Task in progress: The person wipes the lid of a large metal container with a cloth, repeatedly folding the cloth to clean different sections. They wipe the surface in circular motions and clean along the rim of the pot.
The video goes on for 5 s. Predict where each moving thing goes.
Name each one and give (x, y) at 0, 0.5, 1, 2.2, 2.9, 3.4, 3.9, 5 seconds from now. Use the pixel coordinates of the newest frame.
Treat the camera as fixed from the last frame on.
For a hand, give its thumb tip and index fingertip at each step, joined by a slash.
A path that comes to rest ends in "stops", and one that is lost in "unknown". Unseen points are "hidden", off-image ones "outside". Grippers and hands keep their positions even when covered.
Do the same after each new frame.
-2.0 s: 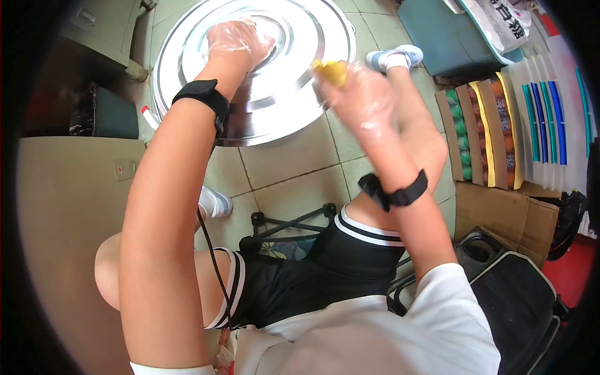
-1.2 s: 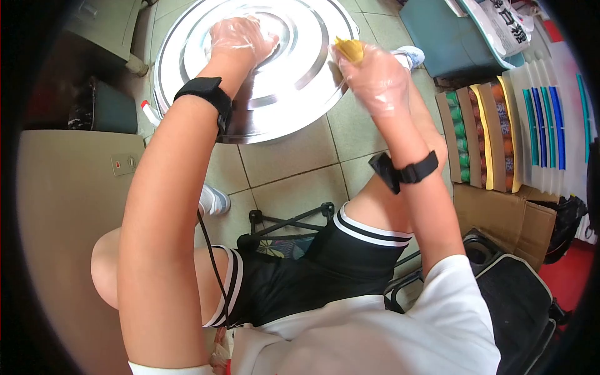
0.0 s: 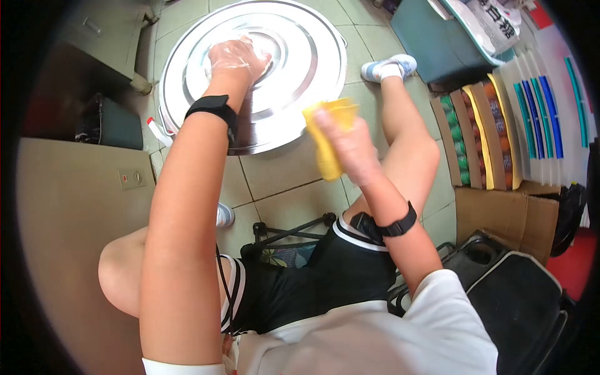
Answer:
yellow cloth: (328, 131) (340, 99) (299, 87) (375, 98) (334, 70) (334, 91) (298, 128) (335, 95)
right hand: (312, 117)/(310, 117) (351, 92)/(353, 79) (306, 127)/(311, 90) (380, 83)/(375, 82) (321, 72)/(340, 74) (320, 100)/(334, 89) (284, 133)/(304, 124) (314, 86)/(335, 90)

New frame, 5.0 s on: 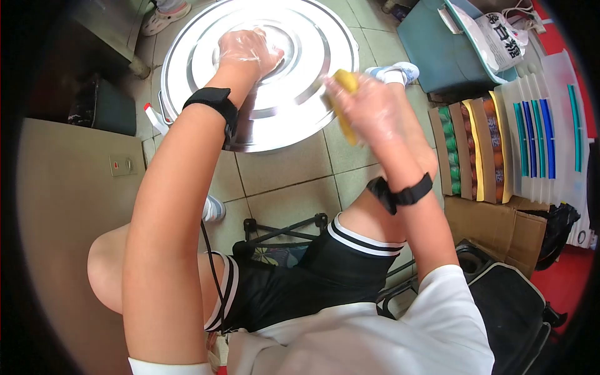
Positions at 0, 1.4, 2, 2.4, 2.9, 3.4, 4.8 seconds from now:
yellow cloth: (345, 98) (387, 125) (382, 120) (389, 129) (368, 130) (373, 107) (314, 115)
right hand: (326, 88)/(344, 93) (413, 111)/(379, 89) (402, 114)/(380, 90) (422, 121)/(383, 93) (394, 115)/(365, 109) (376, 90)/(378, 89) (301, 126)/(314, 110)

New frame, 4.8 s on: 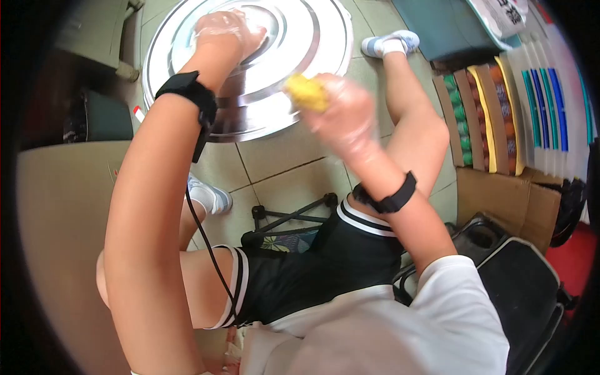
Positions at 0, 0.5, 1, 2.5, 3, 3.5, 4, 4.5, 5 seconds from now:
yellow cloth: (307, 93) (360, 56) (347, 85) (360, 40) (338, 76) (359, 23) (338, 22) (342, 13) (337, 40)
right hand: (294, 105)/(307, 86) (352, 33)/(352, 46) (331, 78)/(351, 70) (351, 25)/(360, 28) (319, 73)/(336, 73) (356, 31)/(366, 22) (344, 21)/(333, 12) (349, 17)/(346, 6) (347, 40)/(343, 30)

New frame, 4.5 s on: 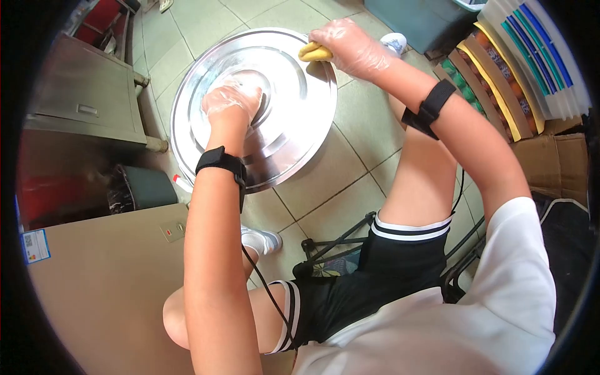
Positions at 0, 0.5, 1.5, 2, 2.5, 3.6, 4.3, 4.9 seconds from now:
yellow cloth: (316, 53) (319, 80) (273, 41) (236, 50) (190, 91) (221, 183) (337, 103) (293, 41)
round steel pot lid: (252, 104) (249, 105) (245, 109) (247, 109) (234, 112) (246, 107) (252, 105) (243, 108)
left hand: (257, 85)/(231, 90) (256, 92)/(227, 91) (262, 103)/(244, 80) (248, 105)/(234, 84) (171, 141)/(175, 150) (184, 144)/(188, 158) stops
right hand: (323, 53)/(316, 45) (328, 77)/(320, 70) (261, 37)/(269, 26) (214, 50)/(227, 38) (179, 95)/(186, 82) (216, 196)/(221, 178) (314, 96)/(337, 85) (270, 29)/(289, 25)

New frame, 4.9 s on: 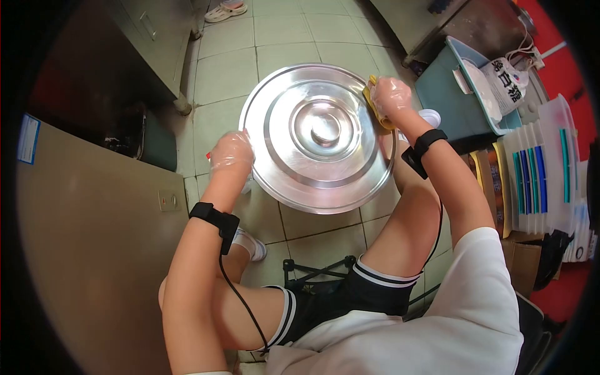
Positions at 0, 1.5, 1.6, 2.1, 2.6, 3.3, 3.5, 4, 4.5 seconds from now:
yellow cloth: (377, 103) (368, 86) (369, 93) (322, 74) (310, 77) (340, 79) (370, 105) (345, 181) (278, 151)
left hand: (246, 130)/(241, 147) (246, 131)/(242, 145) (247, 131)/(242, 145) (246, 126)/(243, 139) (247, 122)/(243, 136) (246, 122)/(239, 134) stops
right hand: (369, 84)/(381, 88) (368, 93)/(382, 71) (371, 108)/(381, 82) (328, 89)/(321, 60) (319, 83)/(310, 74) (345, 83)/(345, 78) (378, 117)/(376, 106) (347, 201)/(347, 182) (283, 164)/(271, 149)

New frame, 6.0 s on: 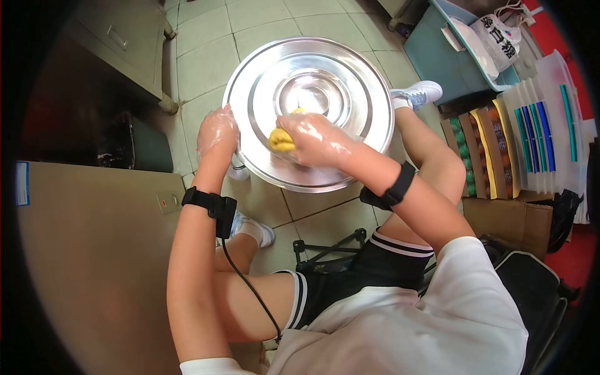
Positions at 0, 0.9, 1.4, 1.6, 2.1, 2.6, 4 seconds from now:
yellow cloth: (283, 137) (328, 83) (340, 122) (327, 126) (286, 155) (339, 64) (333, 73)
right hand: (291, 147)/(284, 131) (330, 75)/(345, 75) (350, 120)/(358, 114) (335, 125)/(348, 124) (298, 154)/(307, 142) (344, 67)/(347, 45) (337, 84)/(345, 77)

